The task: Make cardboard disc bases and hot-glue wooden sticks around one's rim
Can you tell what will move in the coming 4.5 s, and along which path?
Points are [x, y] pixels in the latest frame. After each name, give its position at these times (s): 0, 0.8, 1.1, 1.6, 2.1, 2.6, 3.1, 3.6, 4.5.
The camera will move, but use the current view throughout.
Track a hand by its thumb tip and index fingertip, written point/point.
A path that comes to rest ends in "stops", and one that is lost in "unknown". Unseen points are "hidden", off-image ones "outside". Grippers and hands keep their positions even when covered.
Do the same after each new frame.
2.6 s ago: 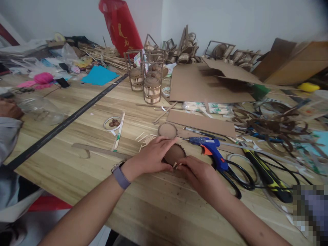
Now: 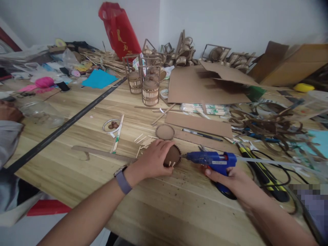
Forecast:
blue hot glue gun: [217, 162] [208, 172] [206, 173] [205, 174] [205, 173] [206, 174] [205, 173] [206, 153] [195, 147]
left hand: [170, 166]/[176, 144] [167, 162]/[175, 142] [167, 161]/[175, 142] [167, 161]/[174, 142] [167, 162]/[174, 142] [167, 161]/[174, 142] [167, 162]/[174, 142] [167, 166]/[169, 137] [147, 142]/[148, 146]
right hand: [202, 168]/[202, 171] [197, 173]/[196, 176] [196, 174]/[194, 176] [195, 175]/[194, 176] [195, 173]/[194, 177] [195, 173]/[194, 175] [195, 174]/[195, 177] [200, 156]/[198, 163] [201, 159]/[199, 152]

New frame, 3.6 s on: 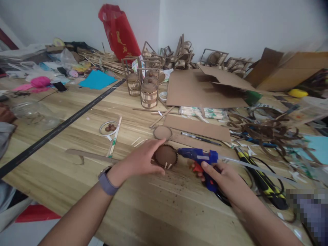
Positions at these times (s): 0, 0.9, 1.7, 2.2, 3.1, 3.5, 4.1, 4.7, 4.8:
blue hot glue gun: [204, 159] [193, 152] stops
short wooden stick: hidden hidden [179, 162] [175, 166] [173, 169] stops
left hand: [165, 171]/[167, 141] [145, 146]/[146, 149] [172, 164]/[170, 152] [168, 178]/[170, 142] [170, 177]/[173, 147] [170, 176]/[173, 148] [170, 173]/[175, 148] stops
right hand: [198, 161]/[196, 169] [200, 165]/[197, 156] [182, 162]/[179, 163] [176, 165]/[173, 168] [176, 163]/[173, 169] [183, 160]/[176, 160] [177, 166]/[174, 172] [180, 166]/[178, 163] [188, 159]/[189, 157]

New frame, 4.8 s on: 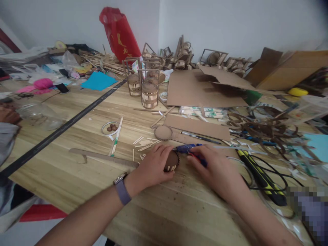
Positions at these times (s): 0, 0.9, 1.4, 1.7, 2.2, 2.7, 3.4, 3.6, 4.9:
blue hot glue gun: [194, 148] [211, 150] [213, 170] [206, 174] [205, 174] [203, 174] [204, 174] [203, 173] [199, 156]
rimmed cardboard disc base: [170, 161] [167, 157] [167, 156] [167, 156] [167, 156] [167, 156] [167, 156] [167, 156] [164, 156]
left hand: [172, 170]/[177, 148] [167, 167]/[171, 142] [166, 165]/[170, 142] [166, 165]/[171, 142] [166, 166]/[171, 143] [166, 166]/[171, 143] [166, 166]/[172, 143] [166, 166]/[171, 143] [162, 166]/[164, 140]
right hand: [189, 157]/[189, 155] [205, 159]/[205, 157] [199, 175]/[195, 173] [195, 177]/[193, 174] [192, 177]/[192, 176] [192, 177]/[192, 178] [192, 177]/[192, 177] [192, 177]/[192, 176] [196, 161]/[196, 169]

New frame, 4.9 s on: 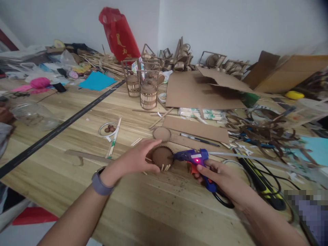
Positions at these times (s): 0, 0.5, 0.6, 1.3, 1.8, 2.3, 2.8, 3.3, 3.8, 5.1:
blue hot glue gun: [197, 159] [192, 155] [191, 155] [190, 153] [190, 153] [190, 153] [190, 153] [190, 153] [190, 153] [218, 168]
short wooden stick: hidden hidden hidden [167, 154] [180, 162] [174, 168] [172, 168] [171, 168] [170, 168] [167, 167]
left hand: [160, 169]/[163, 142] [143, 147]/[144, 151] [142, 148]/[144, 151] [162, 153]/[162, 155] [173, 168]/[166, 150] [162, 178]/[165, 146] [162, 175]/[164, 146] [161, 175]/[166, 147] [162, 177]/[166, 149] [163, 169]/[167, 143]
right hand: [194, 164]/[194, 171] [199, 164]/[197, 159] [199, 164]/[196, 161] [188, 166]/[183, 160] [181, 165]/[177, 165] [177, 167]/[173, 170] [175, 167]/[170, 170] [175, 164]/[173, 170] [172, 164]/[170, 167] [200, 171]/[201, 173]

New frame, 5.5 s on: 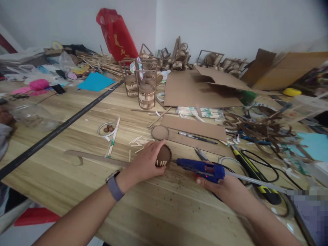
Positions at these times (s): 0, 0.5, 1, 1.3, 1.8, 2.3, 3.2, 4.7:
blue hot glue gun: [208, 170] [203, 172] [197, 176] [195, 175] [195, 176] [195, 175] [201, 163] [189, 151]
left hand: [161, 165]/[167, 141] [161, 164]/[166, 142] [160, 164]/[166, 141] [160, 164]/[166, 141] [160, 165]/[165, 142] [160, 164]/[166, 142] [162, 173]/[166, 141] [166, 161]/[169, 158]
right hand: [194, 176]/[193, 177] [191, 176]/[200, 191] [186, 179]/[185, 181] [186, 178]/[185, 180] [186, 178]/[184, 179] [186, 178]/[185, 178] [192, 165]/[192, 176] [176, 163]/[173, 163]

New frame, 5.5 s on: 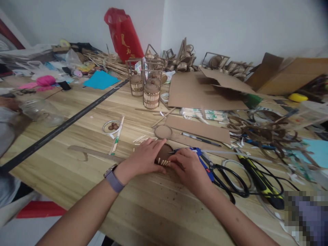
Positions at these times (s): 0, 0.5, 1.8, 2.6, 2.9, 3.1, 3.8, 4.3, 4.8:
blue hot glue gun: [195, 152] [195, 152] [197, 151] [215, 173] [211, 170] [210, 173] [201, 177] stops
left hand: [166, 173]/[168, 141] [166, 168]/[168, 141] stops
right hand: [170, 161]/[167, 163] [170, 159]/[169, 163] [202, 162]/[202, 161] [197, 178]/[195, 178] [201, 172]/[204, 184] [197, 176]/[193, 175] [191, 180]/[191, 180] stops

